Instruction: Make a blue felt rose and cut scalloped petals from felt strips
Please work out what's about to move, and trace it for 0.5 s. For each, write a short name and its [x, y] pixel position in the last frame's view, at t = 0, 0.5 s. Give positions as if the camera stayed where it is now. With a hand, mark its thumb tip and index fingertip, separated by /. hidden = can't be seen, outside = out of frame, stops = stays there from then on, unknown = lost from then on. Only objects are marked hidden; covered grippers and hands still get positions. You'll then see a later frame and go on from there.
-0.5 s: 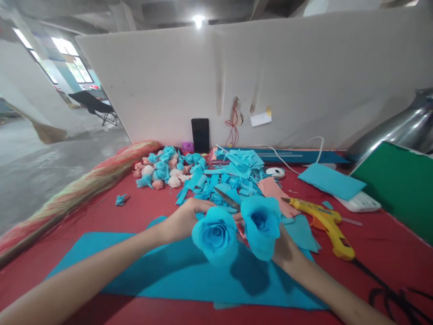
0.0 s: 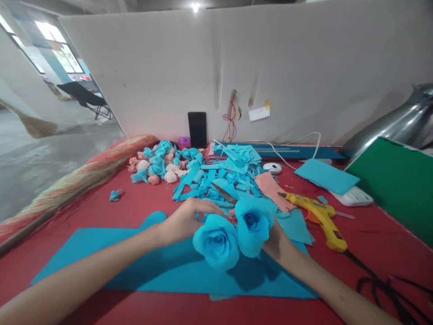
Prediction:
blue felt rose: [254, 224] [248, 233]
right hand: [252, 201]/[244, 213] [254, 209]/[250, 224]

